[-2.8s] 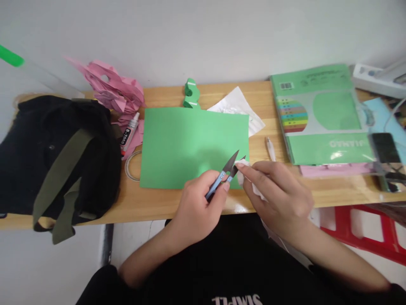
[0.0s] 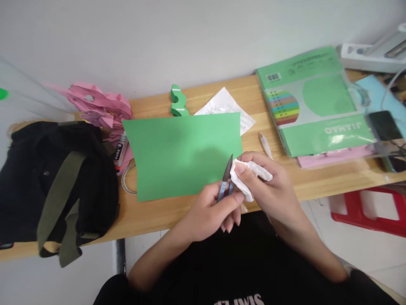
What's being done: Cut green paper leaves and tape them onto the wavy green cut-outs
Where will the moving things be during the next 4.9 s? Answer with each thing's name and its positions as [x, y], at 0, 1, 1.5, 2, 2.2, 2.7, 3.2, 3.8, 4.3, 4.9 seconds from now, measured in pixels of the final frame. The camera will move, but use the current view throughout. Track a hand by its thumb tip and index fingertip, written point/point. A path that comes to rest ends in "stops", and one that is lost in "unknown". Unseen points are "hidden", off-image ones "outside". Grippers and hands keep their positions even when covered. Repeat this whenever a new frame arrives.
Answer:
blue-handled thread snips: [226, 184] [228, 190] [230, 192] [230, 189] [229, 188] [232, 188] [235, 190] [235, 191] [235, 191] [237, 194]
crumpled white tissue: [249, 176] [254, 183] [254, 182] [253, 176] [253, 174] [275, 177] [266, 190] [269, 182] [279, 184] [274, 186]
left hand: [244, 190]/[238, 201] [242, 195]/[236, 220] [244, 195]/[236, 220] [243, 193]/[236, 219] [243, 191]/[237, 217] [246, 194]/[252, 216] [247, 196]/[245, 222] [247, 196]/[250, 216] [247, 196]/[251, 216] [248, 200]/[250, 219]
right hand: [236, 165]/[239, 175] [236, 175]/[242, 179] [240, 168]/[240, 179] [240, 166]/[236, 154] [243, 163]/[242, 151] [262, 168]/[261, 161] [248, 180]/[243, 177] [251, 172]/[254, 169] [255, 173]/[258, 169] [250, 178]/[254, 176]

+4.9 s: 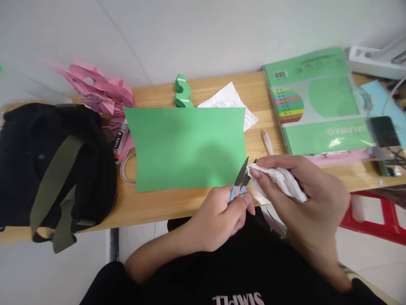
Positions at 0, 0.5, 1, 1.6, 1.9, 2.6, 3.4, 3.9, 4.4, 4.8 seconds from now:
crumpled white tissue: [279, 180] [282, 180] [291, 181] [293, 182] [294, 179] [290, 178] [293, 177] [289, 173] [292, 176] [293, 178]
left hand: [250, 193]/[251, 212] [251, 193]/[251, 213] [254, 198]/[253, 219] [256, 200]/[253, 222] [256, 199]/[254, 221] [255, 195]/[253, 217] [255, 197]/[253, 219] [253, 193]/[251, 216] [254, 197]/[252, 220] [254, 197]/[253, 219]
right hand: [255, 171]/[260, 169] [254, 174]/[261, 171] [259, 176]/[270, 170] [259, 179]/[270, 173] [261, 171]/[276, 169] [256, 177]/[269, 168] [262, 175]/[274, 168] [258, 171]/[272, 166] [259, 175]/[271, 167] [262, 172]/[273, 166]

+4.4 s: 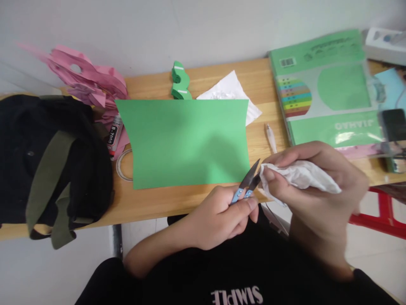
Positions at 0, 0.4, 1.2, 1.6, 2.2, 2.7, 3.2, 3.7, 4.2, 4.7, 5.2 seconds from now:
crumpled white tissue: [299, 177] [301, 179] [301, 177] [295, 178] [296, 172] [281, 170] [279, 175] [278, 174] [282, 175] [284, 176] [280, 175]
left hand: [256, 197]/[254, 222] [257, 198]/[255, 220] [258, 196]/[255, 222] [259, 196]/[256, 219] [259, 195]/[256, 218] [257, 192]/[252, 212] [254, 191]/[251, 211] [254, 191]/[251, 212] [255, 192]/[252, 212] [255, 191]/[252, 211] [252, 189]/[251, 208]
right hand: [263, 174]/[276, 167] [266, 172]/[278, 166] [267, 168]/[277, 165] [259, 172]/[270, 167] [263, 164]/[276, 162] [258, 170]/[269, 162] [258, 166]/[259, 167] [256, 171]/[261, 166] [262, 168]/[265, 166] [257, 171]/[264, 166] [259, 162]/[259, 164]

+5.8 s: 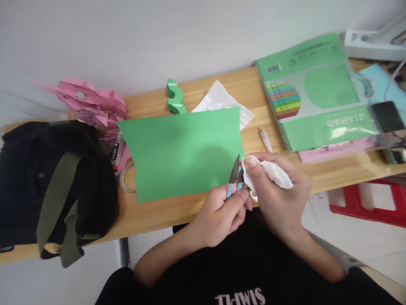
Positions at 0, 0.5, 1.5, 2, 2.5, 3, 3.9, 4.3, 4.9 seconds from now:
blue-handled thread snips: [235, 184] [231, 183] [232, 177] [232, 177] [239, 180] [230, 179] [237, 185] [216, 178] [224, 182]
crumpled white tissue: [267, 173] [284, 163] [300, 169] [268, 171] [279, 172] [310, 154] [271, 175] [337, 152] [272, 168]
left hand: [248, 188]/[247, 208] [248, 190]/[247, 211] [236, 183]/[217, 183] [239, 186]/[220, 193] [241, 189]/[225, 197] [236, 186]/[215, 198] [241, 191]/[224, 199] [223, 185]/[202, 198] [230, 190]/[207, 203]
right hand: [246, 158]/[249, 164] [266, 151]/[267, 150] [276, 172]/[306, 157] [248, 177]/[265, 160] [263, 165]/[278, 163] [289, 153]/[307, 143] [252, 179]/[258, 181] [306, 148]/[315, 144] [259, 170]/[254, 163]

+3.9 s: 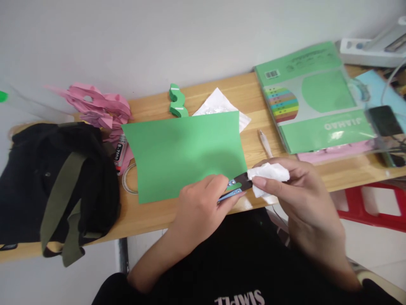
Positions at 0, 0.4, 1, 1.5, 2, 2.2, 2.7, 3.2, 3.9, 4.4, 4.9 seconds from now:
blue-handled thread snips: [236, 186] [216, 178] [224, 182] [227, 182] [228, 182] [227, 182] [229, 182] [234, 181] [237, 177] [211, 177] [215, 173]
crumpled white tissue: [268, 175] [332, 153] [270, 169] [258, 175] [261, 171] [259, 171] [257, 172] [266, 172] [273, 168] [287, 160] [263, 165]
left hand: [241, 191]/[223, 199] [223, 185]/[202, 198] [229, 190]/[207, 202] [230, 190]/[210, 202] [231, 191]/[212, 200] [229, 190]/[212, 199] [231, 190]/[216, 197] [234, 189]/[219, 197] [231, 187]/[217, 197] [217, 184]/[208, 197] [211, 185]/[217, 156]
right hand: [250, 179]/[257, 181] [303, 150]/[311, 146] [258, 170]/[253, 164] [255, 183]/[245, 172] [257, 168]/[255, 161] [247, 180]/[251, 155] [240, 174]/[245, 161] [249, 173]/[256, 156] [268, 161]/[279, 149] [265, 160]/[277, 152] [254, 162]/[255, 158]

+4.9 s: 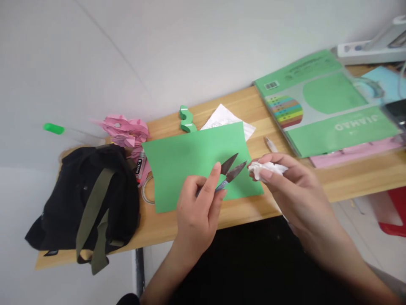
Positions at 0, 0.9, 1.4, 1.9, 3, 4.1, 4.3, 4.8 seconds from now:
blue-handled thread snips: [222, 179] [231, 247] [234, 258] [243, 273] [253, 297] [237, 190] [232, 181] [230, 176]
crumpled white tissue: [267, 169] [381, 236] [298, 281] [314, 268] outside [277, 178] [279, 165] [269, 162]
left hand: [220, 190]/[222, 163] [234, 254]/[237, 237] [243, 269]/[243, 247] [245, 280]/[248, 266] outside/[262, 285] [248, 195]/[236, 179] [240, 185]/[231, 171] [238, 178]/[231, 168]
right hand: [258, 167]/[259, 163] [322, 215]/[335, 207] [273, 266]/[280, 269] [287, 252]/[294, 244] [297, 294]/outside [266, 164]/[256, 171] [263, 155]/[259, 160] [251, 158]/[250, 159]

